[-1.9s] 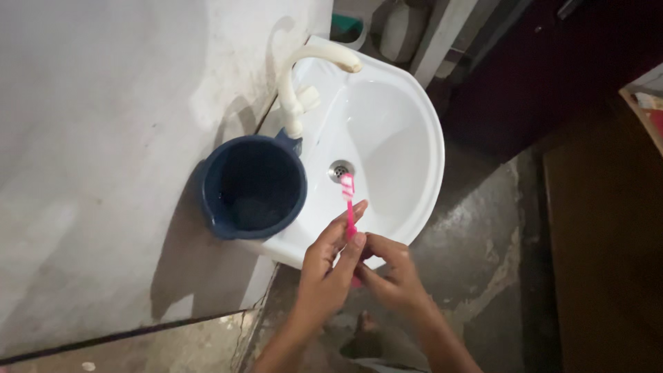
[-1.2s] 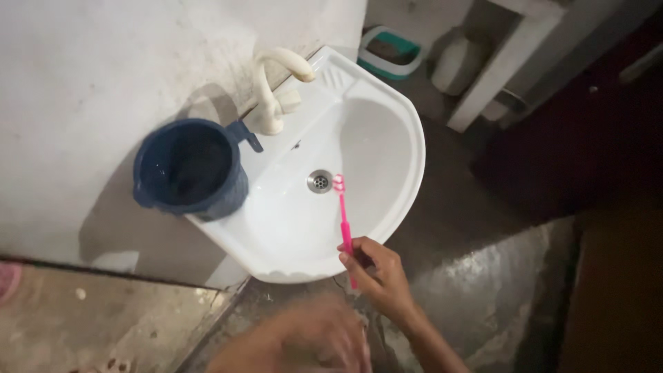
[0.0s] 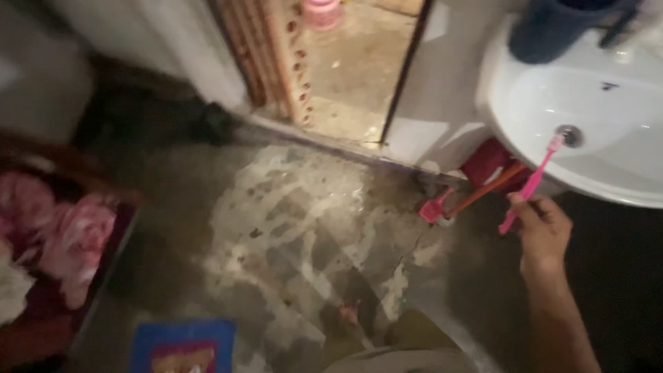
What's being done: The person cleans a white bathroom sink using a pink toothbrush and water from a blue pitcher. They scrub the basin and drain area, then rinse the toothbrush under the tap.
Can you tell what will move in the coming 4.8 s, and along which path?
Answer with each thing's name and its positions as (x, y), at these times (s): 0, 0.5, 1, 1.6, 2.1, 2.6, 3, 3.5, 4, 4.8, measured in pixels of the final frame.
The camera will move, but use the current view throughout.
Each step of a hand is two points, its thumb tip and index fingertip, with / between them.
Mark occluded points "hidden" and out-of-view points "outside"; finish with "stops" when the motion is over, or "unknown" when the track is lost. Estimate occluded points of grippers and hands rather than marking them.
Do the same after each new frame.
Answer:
pink toothbrush: (531, 183) (660, 236) outside outside (645, 162) (659, 183) outside outside outside outside
dark blue plastic pitcher: (559, 25) (559, 25) (559, 25) (559, 25) (570, 73) (620, 139) outside outside outside outside
left hand: (313, 252)/(310, 240) (379, 304)/(367, 298) (623, 140)/(609, 108) (586, 23)/(573, 30) (594, 44)/(581, 63) outside/(641, 119) outside outside outside outside
right hand: (515, 199)/(513, 196) (637, 248)/(635, 249) outside outside (655, 175)/(639, 159) outside/(662, 187) outside outside outside outside

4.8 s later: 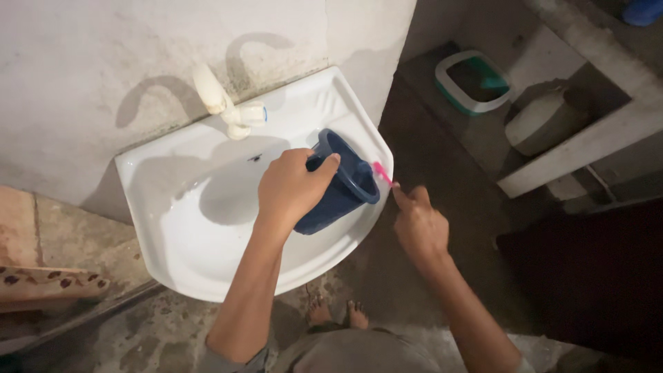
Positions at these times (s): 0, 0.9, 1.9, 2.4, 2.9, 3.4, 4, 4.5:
pink toothbrush: (392, 184) (382, 156) (328, 259) (334, 259) (338, 256) (342, 234) (326, 254) (351, 222)
dark blue plastic pitcher: (336, 184) (306, 168) (253, 248) (262, 256) (272, 247) (252, 241) (262, 239) (269, 239)
left hand: (337, 158)/(318, 168) (291, 144)/(284, 170) (224, 222)/(217, 244) (243, 223)/(234, 252) (256, 212)/(248, 237) (225, 215)/(225, 236) (245, 208)/(239, 232) (260, 210)/(251, 223)
right hand: (408, 213)/(396, 188) (395, 181)/(386, 162) (347, 281)/(334, 260) (351, 273)/(345, 257) (349, 264)/(354, 260) (354, 249)/(355, 242) (343, 262)/(343, 255) (361, 242)/(366, 237)

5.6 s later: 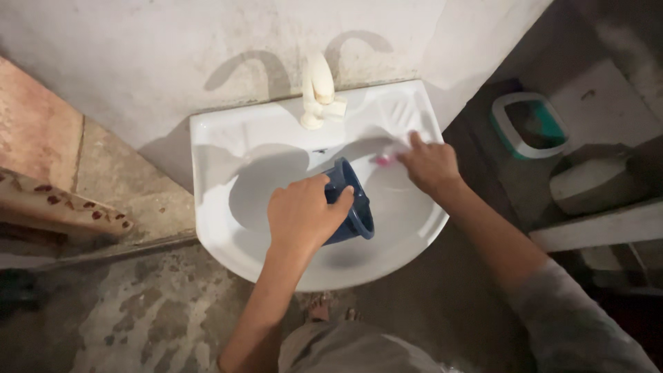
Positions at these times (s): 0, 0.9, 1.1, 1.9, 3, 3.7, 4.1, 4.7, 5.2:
pink toothbrush: (394, 159) (378, 153) (390, 163) (325, 253) (241, 236) (234, 227) (235, 220) (271, 206) (248, 209)
dark blue plastic pitcher: (346, 205) (352, 151) (349, 154) (202, 266) (160, 245) (153, 206) (156, 201) stops
left hand: (351, 191)/(327, 197) (376, 134)/(348, 141) (357, 138)/(331, 148) (134, 262)/(147, 287) (138, 225)/(121, 237) (145, 181)/(128, 185) (150, 172)/(131, 175) (153, 170)/(132, 179) (153, 166)/(133, 173)
right hand: (409, 164)/(402, 164) (398, 153)/(392, 155) (410, 167)/(398, 164) (336, 264)/(336, 263) (254, 256)/(250, 242) (232, 256)/(237, 227) (238, 247)/(244, 226) (270, 227)/(276, 222) (250, 233)/(251, 223)

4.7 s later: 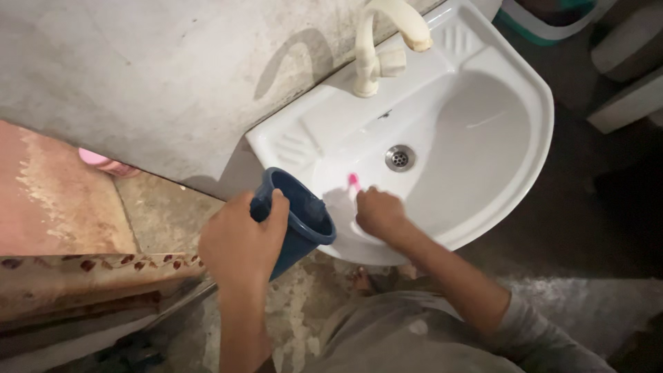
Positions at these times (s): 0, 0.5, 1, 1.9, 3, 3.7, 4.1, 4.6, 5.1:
pink toothbrush: (358, 190) (343, 200) (350, 170) (361, 139) (424, 104) (361, 142) (418, 124) (386, 184) (373, 174)
dark blue plastic pitcher: (292, 222) (291, 219) (290, 190) (325, 138) (326, 138) (324, 139) (292, 125) (246, 177) (241, 182)
left hand: (278, 192)/(258, 210) (274, 188)/(253, 204) (279, 164)/(259, 177) (336, 98)/(316, 109) (319, 100)/(297, 112) (318, 97)/(295, 103) (256, 110)/(245, 135) (187, 207)/(202, 219) (183, 215)/(186, 220)
right hand: (367, 210)/(368, 203) (356, 222)/(350, 213) (372, 172)/(354, 167) (384, 139)/(377, 137) (440, 105)/(435, 103) (382, 140)/(378, 138) (437, 125)/(432, 126) (402, 189)/(398, 189) (393, 175)/(376, 171)

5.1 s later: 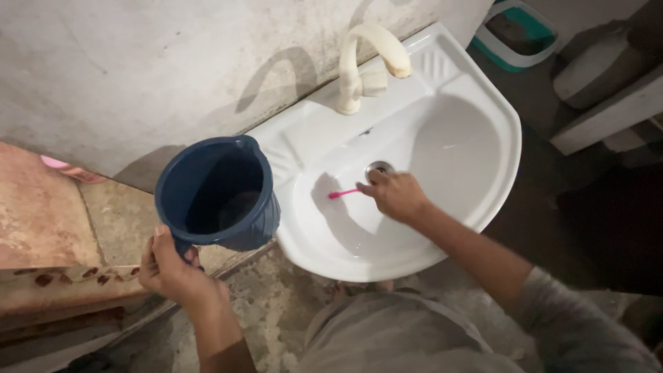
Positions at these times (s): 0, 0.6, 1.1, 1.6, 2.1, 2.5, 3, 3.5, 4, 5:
pink toothbrush: (353, 191) (337, 167) (356, 143) (385, 140) (358, 156) (347, 145) (344, 155) (347, 161) (374, 145) (442, 109)
dark blue plastic pitcher: (219, 197) (222, 210) (213, 172) (223, 171) (216, 166) (220, 171) (223, 169) (239, 149) (242, 143) (243, 143)
left hand: (155, 231)/(157, 237) (161, 246)/(162, 249) (169, 220)/(178, 233) (179, 207)/(190, 219) (176, 207)/(190, 223) (179, 208)/(190, 224) (187, 209)/(201, 230) (204, 181)/(215, 201) (202, 193)/(191, 188) (248, 224)/(235, 219)
right hand: (373, 192)/(356, 187) (362, 162)/(354, 160) (374, 139)/(368, 133) (389, 142)/(392, 140) (371, 152)/(371, 154) (364, 148)/(362, 150) (359, 150)/(357, 155) (361, 152)/(361, 158) (393, 139)/(394, 141) (451, 111)/(451, 109)

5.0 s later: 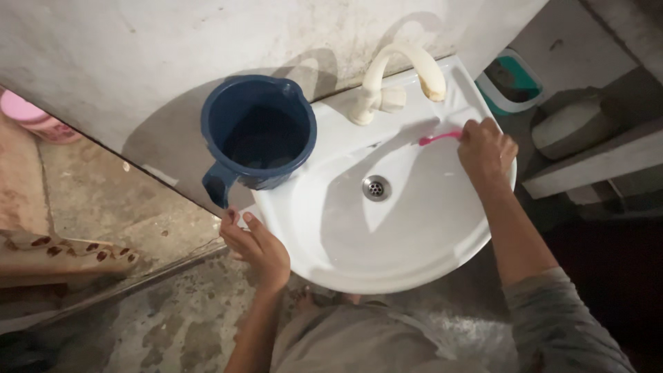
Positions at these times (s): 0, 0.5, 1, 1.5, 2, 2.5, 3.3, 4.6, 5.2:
pink toothbrush: (450, 135) (446, 131) (428, 140) (447, 139) (377, 260) (402, 237) (381, 209) (378, 210) (375, 207)
left hand: (248, 214)/(232, 208) (250, 212)/(237, 206) (255, 211)/(242, 202) stops
right hand: (459, 138)/(458, 136) (461, 122)/(465, 127) (440, 142)/(440, 139) (457, 145)/(458, 144) (396, 270)/(392, 269) (421, 248)/(412, 242) (398, 219)/(385, 208) (394, 221)/(394, 218) (394, 223)/(384, 210)

